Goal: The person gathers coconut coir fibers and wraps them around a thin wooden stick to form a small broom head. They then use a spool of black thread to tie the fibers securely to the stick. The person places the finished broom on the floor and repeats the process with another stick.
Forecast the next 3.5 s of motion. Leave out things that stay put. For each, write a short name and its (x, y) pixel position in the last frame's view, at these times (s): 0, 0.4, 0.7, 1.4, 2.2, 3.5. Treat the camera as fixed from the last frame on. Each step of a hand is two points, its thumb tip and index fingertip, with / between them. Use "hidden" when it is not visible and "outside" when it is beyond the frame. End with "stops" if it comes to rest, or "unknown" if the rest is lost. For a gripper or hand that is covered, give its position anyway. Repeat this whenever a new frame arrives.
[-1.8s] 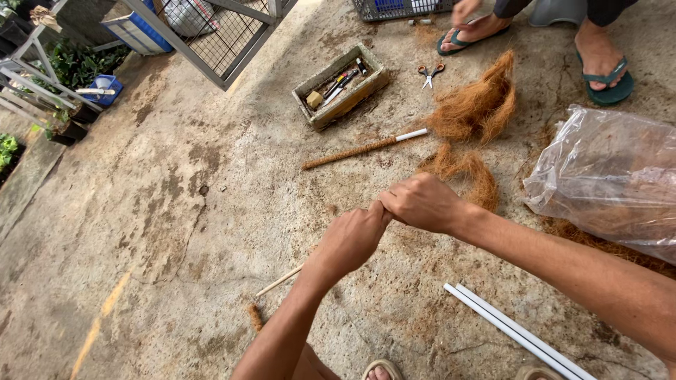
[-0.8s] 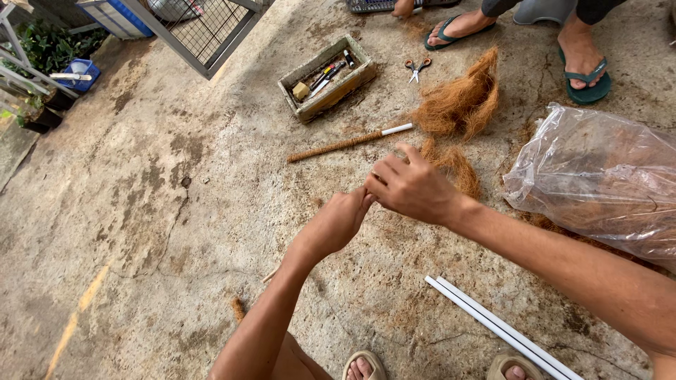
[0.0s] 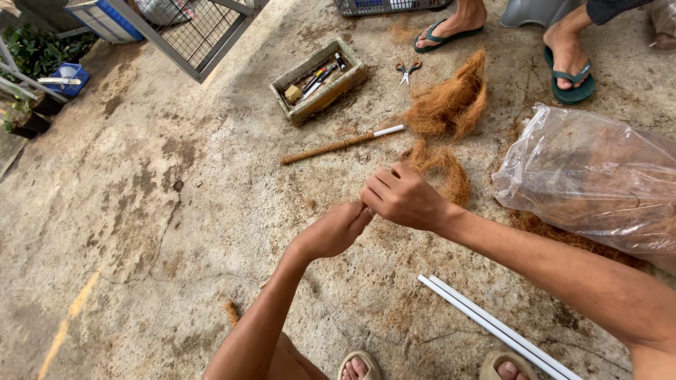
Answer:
wooden stick wrapped in coir fibers: (357, 212) (372, 200) (358, 190) (358, 197) (355, 182) (373, 201)
left hand: (371, 210)/(363, 230) (382, 207)/(369, 209) (358, 199)/(351, 218) (366, 196)/(362, 210) (351, 191)/(344, 204) (376, 202)/(367, 214)
right hand: (361, 194)/(376, 191) (364, 187)/(382, 183) (373, 182)/(359, 163) (360, 182)/(371, 175) (385, 194)/(364, 139) (381, 208)/(383, 184)

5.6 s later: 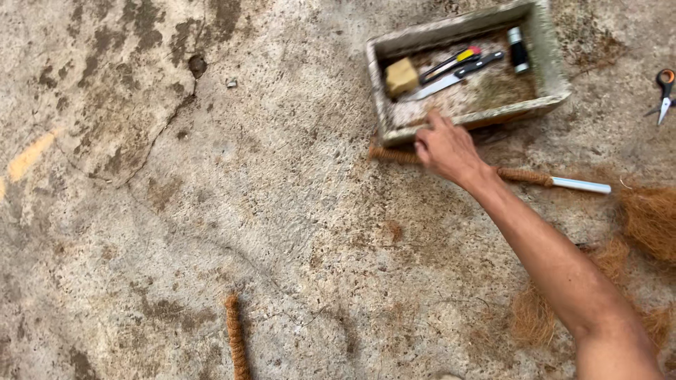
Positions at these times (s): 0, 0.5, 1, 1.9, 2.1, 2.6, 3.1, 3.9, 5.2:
wooden stick wrapped in coir fibers: hidden hidden (255, 374) (348, 339) (359, 336) (373, 330) outside outside outside
spool of black thread: (518, 50) (497, 51) (502, 84) (399, 375) (411, 360) (437, 360) outside outside hidden
right hand: (421, 148)/(426, 150) (477, 81)/(481, 67) (519, 96)/(521, 84) (425, 361)/(418, 340) outside/(457, 373) outside outside unknown

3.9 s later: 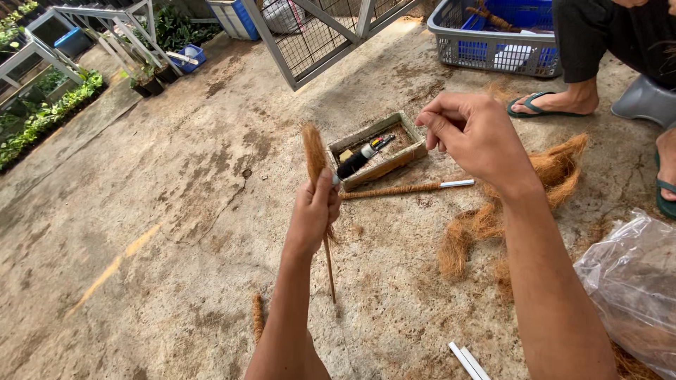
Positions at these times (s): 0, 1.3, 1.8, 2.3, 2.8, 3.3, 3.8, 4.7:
wooden stick wrapped in coir fibers: (319, 185) (349, 173) (337, 173) (326, 181) (322, 183) (324, 180) (325, 176) (325, 172)
spool of black thread: (353, 164) (371, 173) (366, 176) (357, 166) (353, 158) (355, 157) stops
left hand: (326, 170)/(334, 193) (359, 180)/(346, 179) (354, 178)/(347, 177) (330, 170)/(347, 190) (328, 170)/(344, 191) (328, 167)/(345, 189) (337, 167)/(349, 183) (340, 169)/(343, 169)
right hand: (424, 122)/(418, 131) (367, 176)/(376, 169) (369, 169)/(376, 171) (371, 167)/(364, 156) (376, 148)/(371, 136) (387, 150)/(384, 154) (380, 142)/(388, 136) (381, 135)/(375, 130)

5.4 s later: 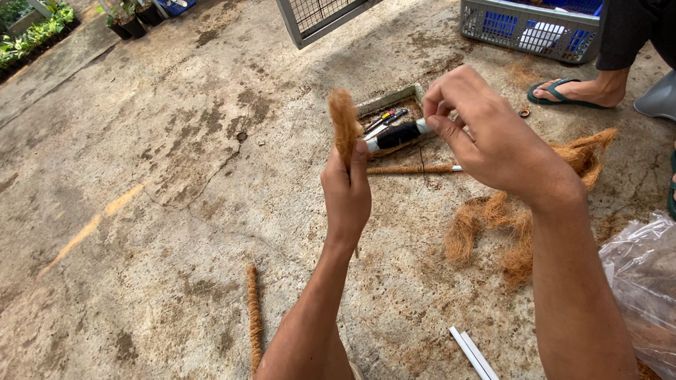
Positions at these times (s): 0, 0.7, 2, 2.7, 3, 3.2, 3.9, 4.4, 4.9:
wooden stick wrapped in coir fibers: (345, 146) (329, 153) (310, 153) (334, 152) (328, 152) (329, 151) (326, 147) (339, 145) (350, 142)
spool of black thread: (398, 135) (372, 126) (353, 123) (378, 128) (376, 127) (379, 128) (375, 131) (382, 126) (392, 126)
left hand: (362, 144)/(368, 149) (337, 141)/(356, 159) (322, 141)/(337, 146) (342, 143)/(359, 163) (338, 143)/(351, 161) (345, 145)/(353, 160) (342, 143)/(346, 146) (359, 146)/(352, 147) (368, 144)/(358, 147)
right hand: (425, 126)/(424, 116) (401, 138)/(400, 138) (426, 148)/(417, 150) (469, 77)/(460, 84) (438, 100)/(437, 94) (403, 125)/(416, 112) (390, 144)/(397, 140) (386, 135)/(387, 121) (397, 132)/(405, 130)

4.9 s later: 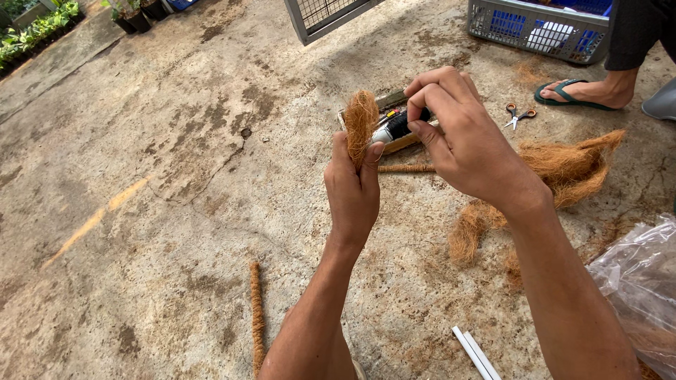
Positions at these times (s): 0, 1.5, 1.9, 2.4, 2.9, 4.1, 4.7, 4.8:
wooden stick wrapped in coir fibers: (358, 139) (354, 147) (346, 144) (343, 143) (340, 142) (355, 143) stops
left hand: (376, 142)/(366, 145) (378, 148)/(370, 134) (373, 143)/(368, 133) (362, 143)/(373, 138) (360, 141)/(370, 134) (379, 142)/(381, 154) (379, 140)/(379, 145) (380, 140)/(381, 143)
right hand: (406, 130)/(414, 128) (433, 128)/(426, 114) (434, 124)/(436, 112) (429, 140)/(423, 136) (441, 122)/(427, 120) (414, 130)/(424, 117) (423, 131)/(429, 131) (422, 127)/(431, 128)

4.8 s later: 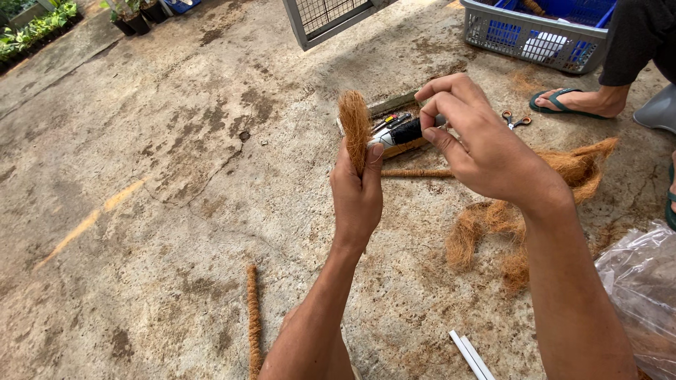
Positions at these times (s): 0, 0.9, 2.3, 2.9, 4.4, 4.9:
spool of black thread: (406, 131) (405, 124) (400, 118) stops
left hand: (380, 146)/(381, 149) (380, 149)/(375, 148) (379, 150)/(366, 151) stops
right hand: (421, 134)/(430, 134) (428, 117)/(430, 116) (416, 131)/(423, 126) (413, 126)/(420, 114) (485, 79)/(491, 79) (420, 116)/(431, 96)

